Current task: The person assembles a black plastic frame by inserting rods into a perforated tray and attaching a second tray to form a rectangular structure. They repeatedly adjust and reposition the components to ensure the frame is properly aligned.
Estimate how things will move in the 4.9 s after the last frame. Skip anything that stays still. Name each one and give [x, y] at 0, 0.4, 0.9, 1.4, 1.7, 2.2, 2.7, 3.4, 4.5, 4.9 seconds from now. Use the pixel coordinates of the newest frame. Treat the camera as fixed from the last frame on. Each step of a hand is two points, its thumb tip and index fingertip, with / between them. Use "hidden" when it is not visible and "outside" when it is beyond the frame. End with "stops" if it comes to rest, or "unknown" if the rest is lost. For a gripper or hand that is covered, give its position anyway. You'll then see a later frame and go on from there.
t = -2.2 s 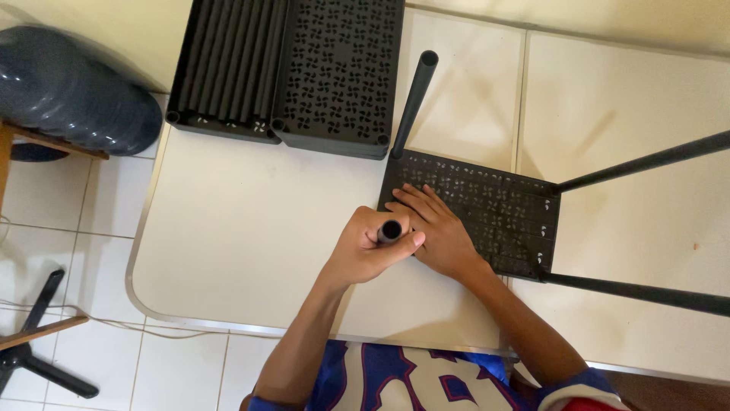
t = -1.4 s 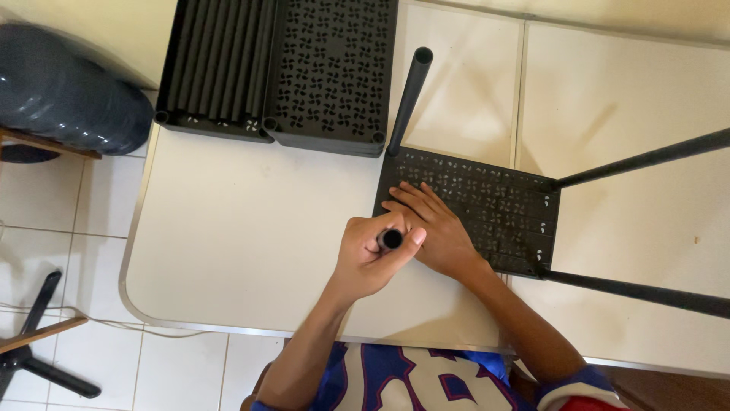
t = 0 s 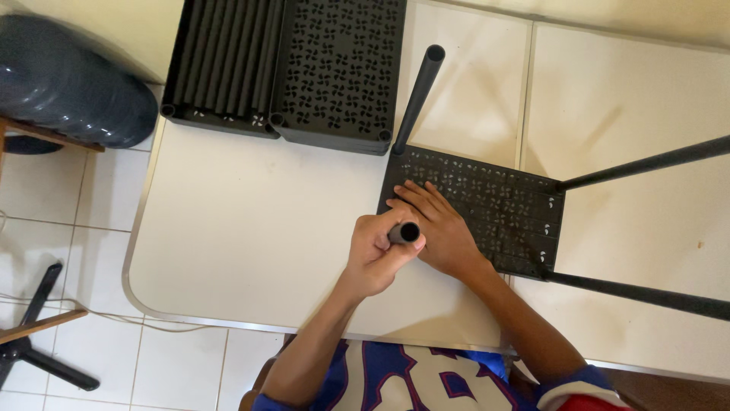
black perforated tray with rod legs: [477, 211] [477, 211] [477, 211] [477, 211] [477, 211] [477, 211] [477, 211] [519, 225] [605, 245] [708, 213]
black plastic rod: [404, 234] [398, 224] [394, 232] [393, 226] [390, 229] [393, 239] [386, 224] [404, 225] [469, 237] [513, 185]
left hand: [421, 239]/[405, 250] [415, 235]/[407, 237] [405, 237]/[398, 223] [404, 243]/[405, 223] [404, 241]/[410, 216] [428, 231]/[394, 253] [421, 225]/[387, 243] [423, 230]/[422, 230] [466, 232]/[457, 204] [509, 180]/[500, 165]
right hand: [398, 233]/[390, 202] [403, 230]/[395, 199] [403, 232]/[391, 201] [402, 226]/[390, 200] [398, 227]/[388, 199] [398, 229]/[390, 199] [400, 226]/[393, 199] [535, 266]/[541, 253] [659, 276]/[682, 266] outside

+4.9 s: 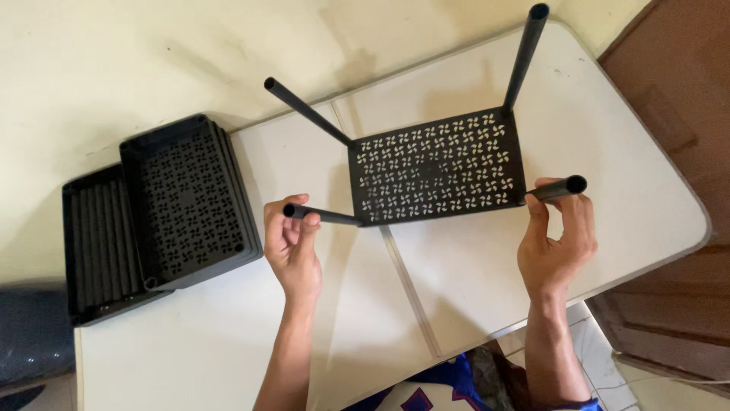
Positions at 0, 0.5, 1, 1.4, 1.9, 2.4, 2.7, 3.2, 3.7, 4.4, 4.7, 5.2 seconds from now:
black perforated tray with rod legs: [435, 168] [478, 138] [475, 138] [476, 134] [484, 137] [480, 138] [478, 138] [470, 139] [470, 138] [464, 140] [463, 145] [459, 152]
black plastic rod: [323, 216] [349, 171] [340, 148] [340, 136] [354, 124] [354, 123] [355, 124] [356, 130] [358, 133] [353, 138] [351, 142] [342, 150]
left hand: [315, 215]/[304, 208] [339, 170]/[337, 161] [306, 146]/[325, 138] [303, 144]/[301, 130] [396, 268]/[394, 251] [387, 279]/[381, 263] [383, 277]/[377, 265] [379, 278]/[373, 268] [375, 284]/[371, 276] [344, 287]/[336, 279] [305, 297]/[298, 288] [241, 329]/[234, 321]
right hand: [532, 195]/[540, 189] [525, 212]/[543, 204] [477, 241]/[476, 230] [466, 255]/[443, 235] [449, 254]/[432, 236] [436, 258]/[421, 237] [425, 258]/[420, 239] [438, 253]/[445, 248] [437, 243]/[438, 235] [400, 251]/[399, 242] [364, 267]/[359, 256] [293, 301]/[282, 287]

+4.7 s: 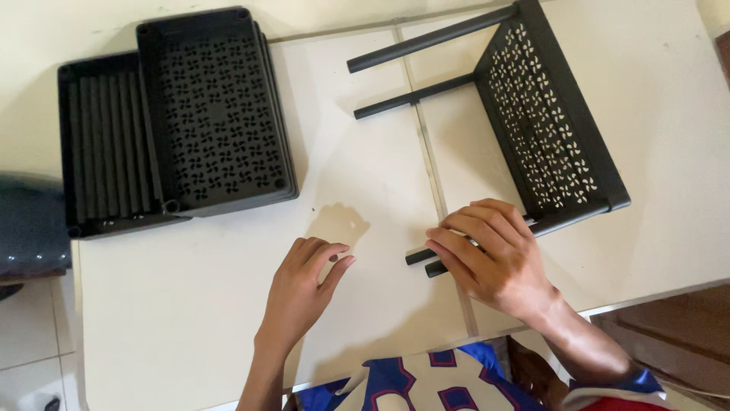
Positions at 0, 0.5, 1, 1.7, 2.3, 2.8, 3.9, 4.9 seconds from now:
black perforated tray with rod legs: [545, 123] [519, 126] stops
black plastic rod: [414, 97] [393, 100] stops
black perforated tray: [213, 111] [213, 111] [213, 111] [213, 111] [224, 123] [238, 130] [213, 137] [215, 261]
left hand: [351, 263]/[344, 251] [281, 286]/[274, 276] [215, 288]/[207, 278] [194, 257]/[185, 247] [192, 235]/[182, 216] [188, 235]/[191, 221] [197, 261]/[182, 252] [68, 329]/[2, 328]
right hand: [434, 245]/[435, 232] [352, 268]/[345, 253] [296, 278]/[281, 259] [270, 266]/[251, 239] [274, 233]/[258, 207] [306, 211]/[277, 202] [303, 215]/[276, 205] [337, 316]/[312, 309]

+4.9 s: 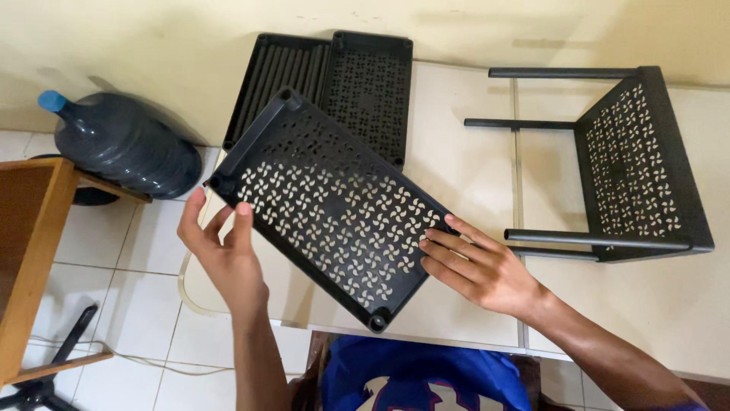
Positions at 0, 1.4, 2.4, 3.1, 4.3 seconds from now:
left hand: [246, 206]/[202, 189] [246, 243]/[246, 240] [251, 239]/[250, 239] [243, 233]/[237, 213] [228, 239]/[229, 219]
right hand: [443, 273]/[427, 260] [435, 187]/[435, 168] [439, 187]/[439, 167] [432, 186]/[440, 159] [452, 201]/[441, 176]

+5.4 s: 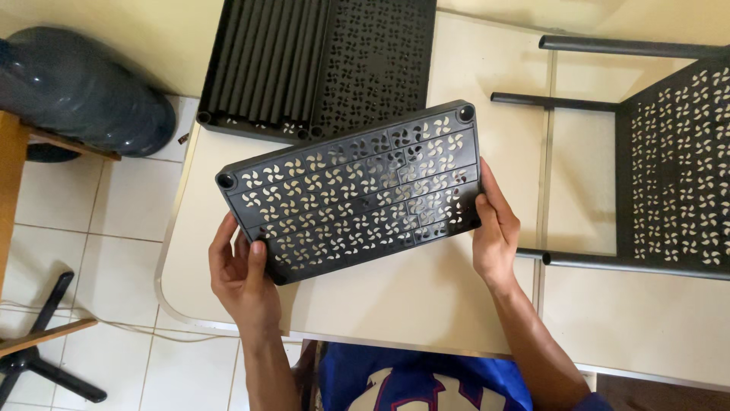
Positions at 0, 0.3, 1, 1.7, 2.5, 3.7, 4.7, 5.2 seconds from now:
black perforated tray with rod legs: [678, 166] [678, 166] [678, 166] [678, 166] [678, 166] [678, 166] [693, 188] [679, 188]
black plastic rod: [553, 103] [553, 103] [553, 103] [553, 103] [553, 103] [553, 103] [533, 116] [531, 119]
black perforated tray: [358, 194] [357, 193] [362, 193] [362, 195] [413, 181] [487, 197] [486, 169] [497, 160]
left hand: [260, 243]/[234, 216] [260, 241]/[234, 215] [265, 241]/[242, 213] [252, 242]/[236, 218] [298, 241]/[289, 219] [427, 333]/[433, 292] [464, 289]/[447, 256] [486, 281]/[469, 261]
right hand: [483, 199]/[480, 164] [481, 197]/[481, 162] [485, 196]/[485, 163] [487, 194]/[484, 166] [478, 243]/[489, 197] [508, 196]/[515, 155] [556, 297]/[562, 267] [529, 289]/[540, 259]

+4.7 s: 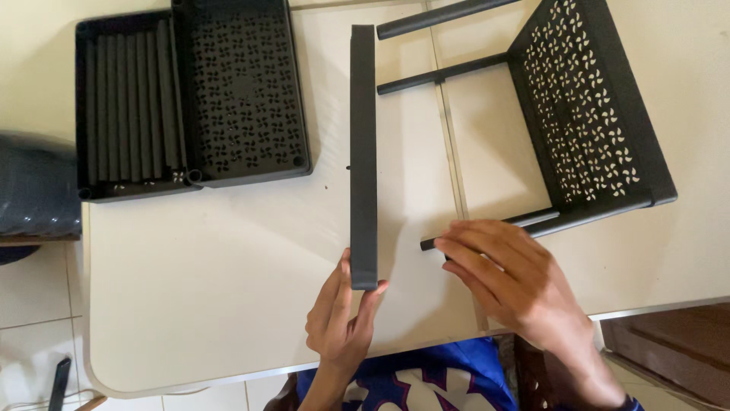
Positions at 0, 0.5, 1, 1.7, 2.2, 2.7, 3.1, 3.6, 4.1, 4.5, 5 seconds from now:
black perforated tray with rod legs: [584, 112] [576, 114] [559, 126] [559, 128] [561, 133] [556, 134] [554, 137] [558, 142] stops
black perforated tray: [364, 158] [369, 146] [372, 140] [373, 144] [377, 147] stops
left hand: [380, 280]/[344, 257] [394, 268]/[365, 256] [391, 260]/[379, 247] [394, 264]/[365, 231] [396, 265]/[377, 231] [399, 266]/[376, 232] [404, 268]/[384, 234] [402, 258]/[384, 232] stops
right hand: [449, 270]/[442, 240] [434, 265]/[431, 235] [416, 263]/[410, 235] [420, 262]/[422, 227] [417, 264]/[431, 246] [417, 264]/[432, 248] [435, 242]/[455, 249] [439, 254]/[455, 250] [436, 251]/[442, 239] [425, 230]/[447, 250] [429, 264]/[446, 250]

